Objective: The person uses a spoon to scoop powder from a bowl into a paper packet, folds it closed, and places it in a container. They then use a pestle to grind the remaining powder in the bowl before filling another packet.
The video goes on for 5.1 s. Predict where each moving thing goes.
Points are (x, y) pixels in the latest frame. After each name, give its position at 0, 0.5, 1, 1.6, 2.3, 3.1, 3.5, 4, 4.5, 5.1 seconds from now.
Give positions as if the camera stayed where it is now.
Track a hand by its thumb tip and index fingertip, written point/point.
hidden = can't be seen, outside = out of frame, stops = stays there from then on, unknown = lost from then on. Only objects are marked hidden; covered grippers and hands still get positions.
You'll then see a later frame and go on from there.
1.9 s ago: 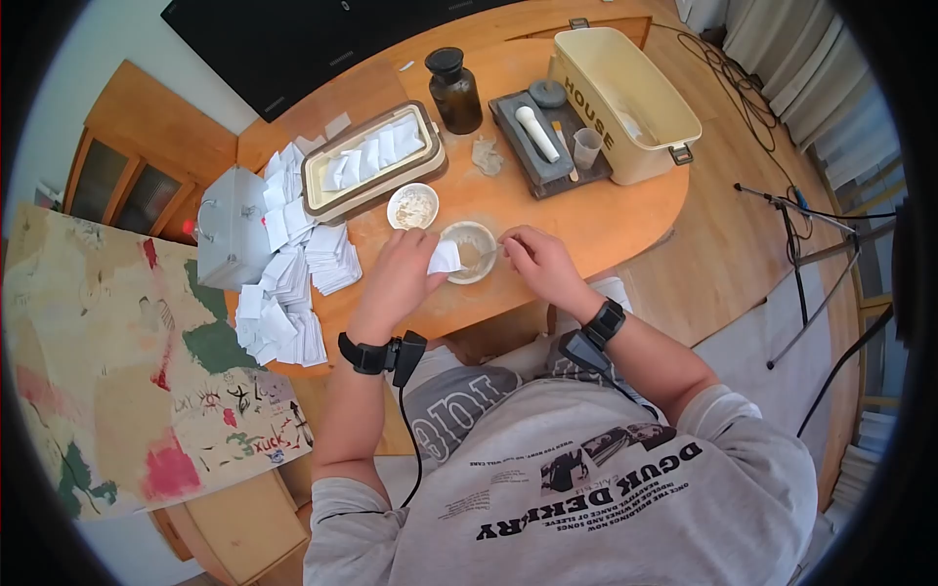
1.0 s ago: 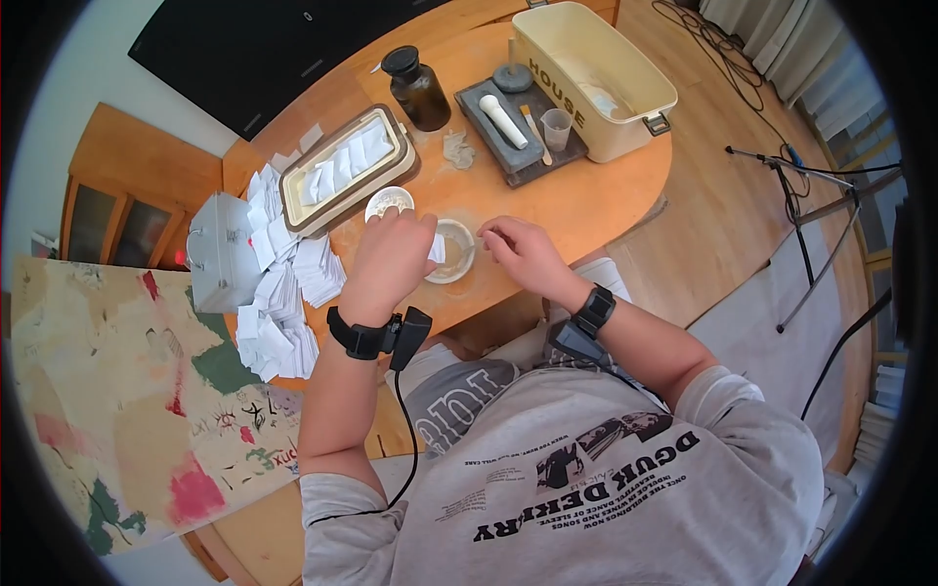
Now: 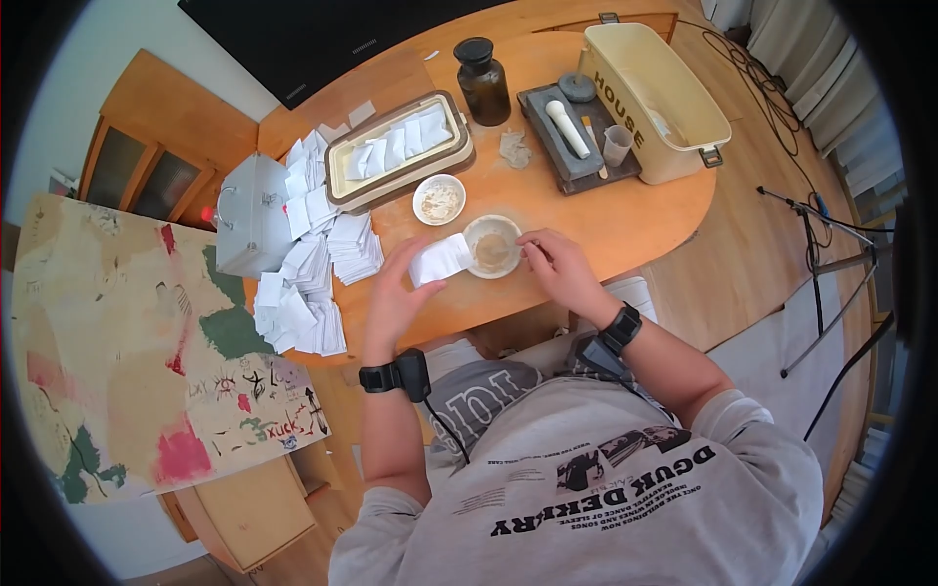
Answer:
small metal spoon: (511, 245) (514, 248) (520, 248) (520, 247) (524, 239) (528, 248) stops
white paper packet: (440, 259) (370, 249) (339, 236) hidden hidden (358, 243) stops
white paper packet: (358, 163) (358, 163) (358, 163) (366, 160) (372, 159) (481, 250) stops
left hand: (444, 284)/(424, 243) (384, 260)/(354, 239) (353, 233)/(321, 228) (371, 162)/(359, 151) (383, 171)/(367, 143) (467, 271)/(473, 240) (471, 264)/(478, 234) (464, 270)/(475, 238) (466, 260)/(475, 232) (467, 259)/(479, 230)
right hand: (528, 249)/(520, 244) (534, 249)/(527, 244) (539, 248)/(531, 244) (542, 250)/(535, 246) (543, 244)/(535, 240) (548, 251)/(541, 246) stops

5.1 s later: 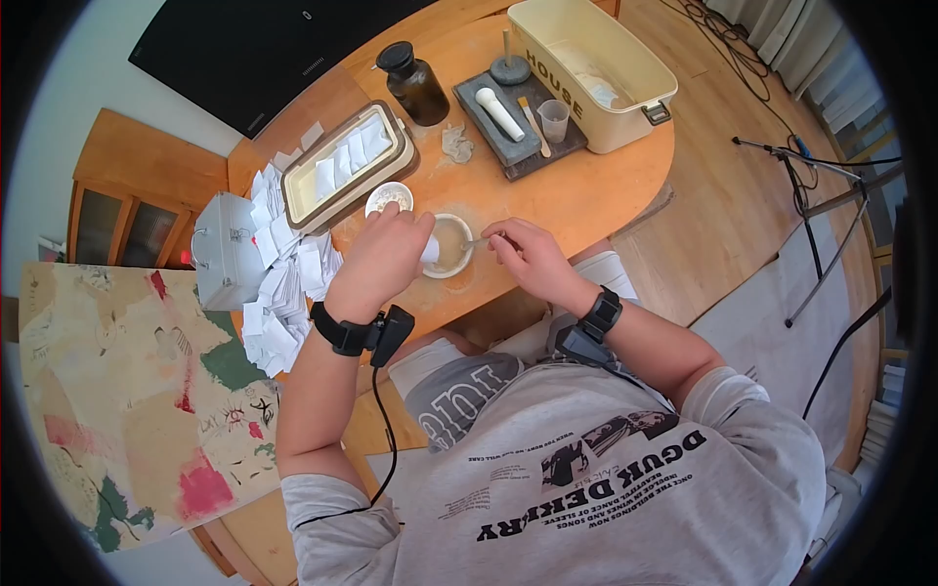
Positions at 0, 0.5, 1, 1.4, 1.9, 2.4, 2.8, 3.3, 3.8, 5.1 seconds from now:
white paper packet: (429, 249) (427, 247) (354, 261) (300, 251) (304, 255) (309, 260) stops
white paper packet: (325, 176) (325, 176) (325, 176) (325, 176) (321, 172) (314, 162) (392, 240) (424, 246) (428, 238) (409, 245)
left hand: (413, 263)/(419, 233) (411, 263)/(417, 229) (365, 284)/(347, 248) (310, 244)/(283, 236) (340, 184)/(318, 179) (317, 186)/(302, 162) (386, 258)/(383, 223) (409, 261)/(415, 233) (408, 250)/(416, 230) (390, 262)/(396, 237)

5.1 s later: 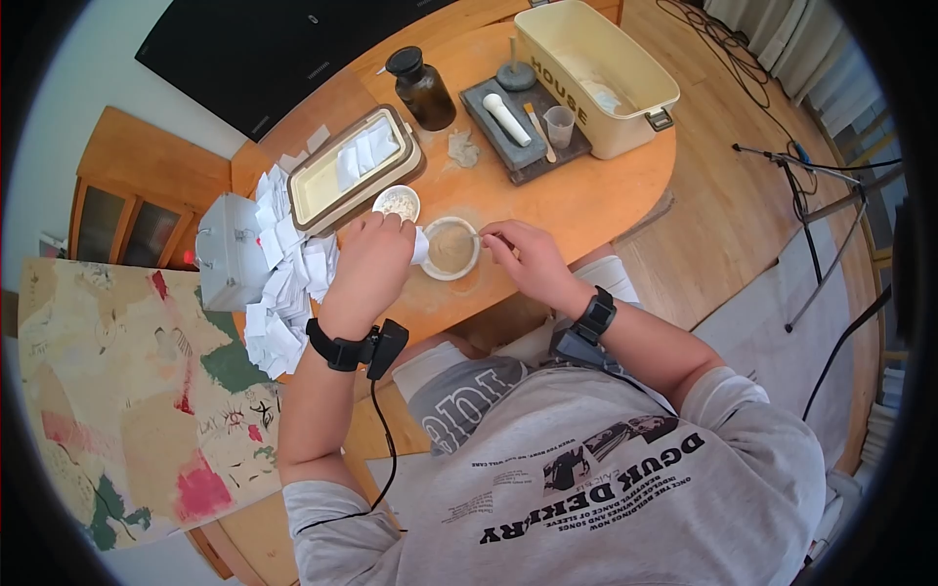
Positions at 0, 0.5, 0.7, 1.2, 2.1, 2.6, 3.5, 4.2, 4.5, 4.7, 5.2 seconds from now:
small metal spoon: (472, 236) (461, 244) (451, 242) (452, 251) (464, 240) (465, 234) (464, 247) (468, 242) (470, 241) (472, 240) hidden
white paper packet: (419, 246) (396, 260) (384, 264) (297, 268) hidden hidden (320, 261) stops
white paper packet: (347, 164) (347, 164) (347, 164) (347, 164) (351, 160) (354, 183) (427, 246) stops
left hand: (398, 263)/(405, 238) (395, 284)/(386, 242) (390, 285)/(375, 246) (314, 275)/(285, 261) (361, 175)/(340, 170) (357, 202)/(344, 169) (407, 251)/(411, 238) (404, 250)/(415, 233) stops
right hand: (488, 243)/(484, 236) (472, 251)/(469, 245) (464, 246)/(464, 240) (470, 252)/(469, 250) (480, 248)/(477, 242) (483, 239)/(482, 237) (481, 247)/(478, 242) unknown

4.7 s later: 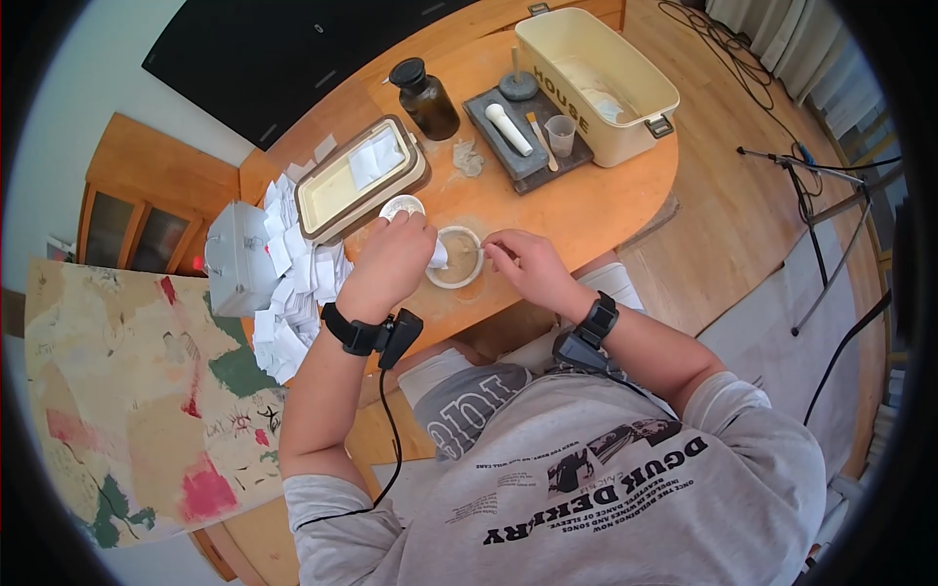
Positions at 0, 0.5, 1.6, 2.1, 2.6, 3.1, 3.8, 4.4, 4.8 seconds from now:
small metal spoon: (475, 249) hidden (476, 248) (476, 249) (466, 255) (470, 248) (480, 246) (455, 248) (456, 249)
white paper packet: (438, 255) (438, 258) (435, 256) (423, 257) (295, 265) hidden hidden hidden hidden
white paper packet: (365, 164) (365, 164) (365, 164) (365, 164) (365, 164) (365, 164) (368, 156) (356, 189) (387, 239)
left hand: (412, 259)/(422, 243) (412, 262)/(425, 243) (420, 271)/(423, 239) (405, 280)/(411, 251) (310, 280)/(285, 266) (322, 234)/(300, 230) (378, 173)/(356, 163) (363, 206)/(345, 173) (389, 263)/(374, 225)

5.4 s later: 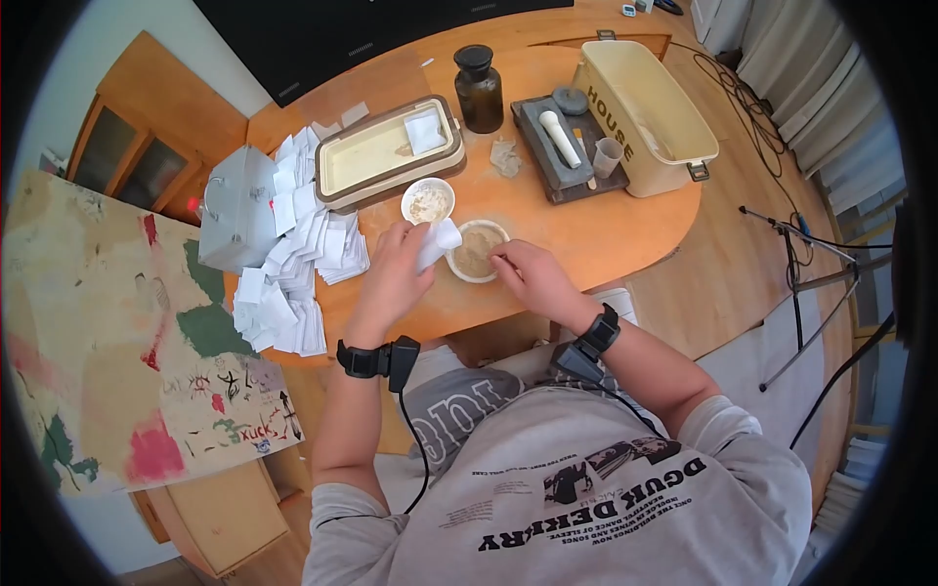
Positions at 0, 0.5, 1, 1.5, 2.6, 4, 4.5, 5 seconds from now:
small metal spoon: (485, 256) (497, 244) (497, 246) (490, 246) (483, 245) hidden (494, 241) (508, 244)
white paper packet: (438, 242) (445, 243) (448, 239) (462, 238) (456, 237) (448, 241) (465, 238) (475, 236)
left hand: (427, 266)/(425, 227) (431, 268)/(433, 228) (429, 264)/(438, 226) (437, 260)/(454, 227) (431, 261)/(446, 227) (425, 265)/(436, 233) (440, 251)/(451, 231) (448, 238)/(459, 231)
right hand: (498, 262)/(497, 255) (508, 248)/(508, 244) (509, 247)/(509, 244) (509, 247)/(508, 244) (498, 238)/(501, 238) unknown

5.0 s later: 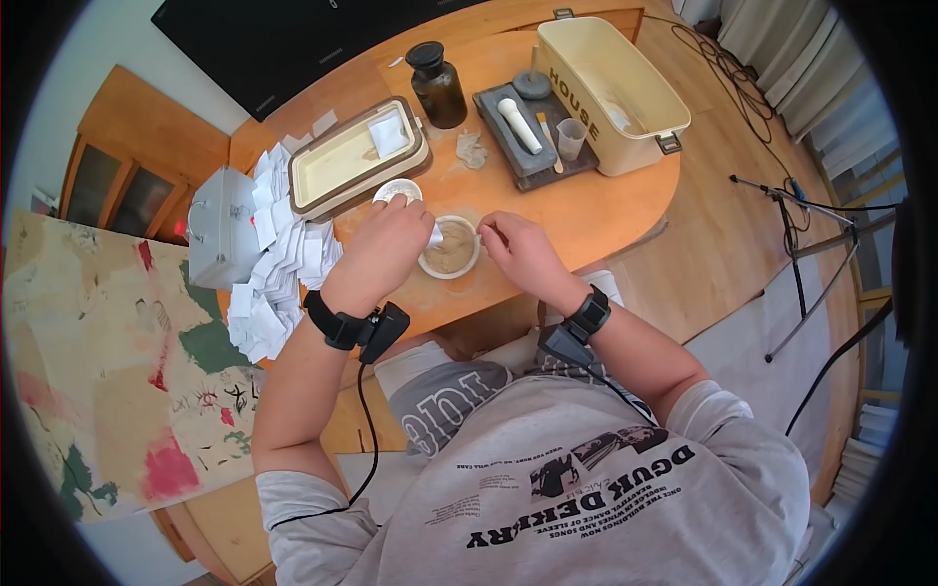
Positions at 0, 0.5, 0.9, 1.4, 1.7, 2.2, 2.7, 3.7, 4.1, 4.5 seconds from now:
small metal spoon: (469, 239) (472, 234) (474, 231) (475, 233) (471, 238) (477, 238) (477, 239) (493, 236) (482, 232) (453, 231)
white paper packet: (434, 234) (436, 235) (436, 242) (404, 248) (301, 249) (295, 239) hidden hidden hidden hidden
white paper packet: (388, 136) (388, 136) (388, 136) (388, 136) (388, 136) (388, 136) (388, 136) (378, 119) (360, 126) (395, 212)
left hand: (409, 239)/(419, 231) (411, 235)/(423, 228) (409, 240)/(425, 227) (385, 274)/(401, 227) (313, 272)/(287, 242) (302, 250)/(284, 244) (372, 160)/(355, 155) (386, 139)/(367, 124) (359, 149)/(348, 116) (384, 237)/(380, 195)

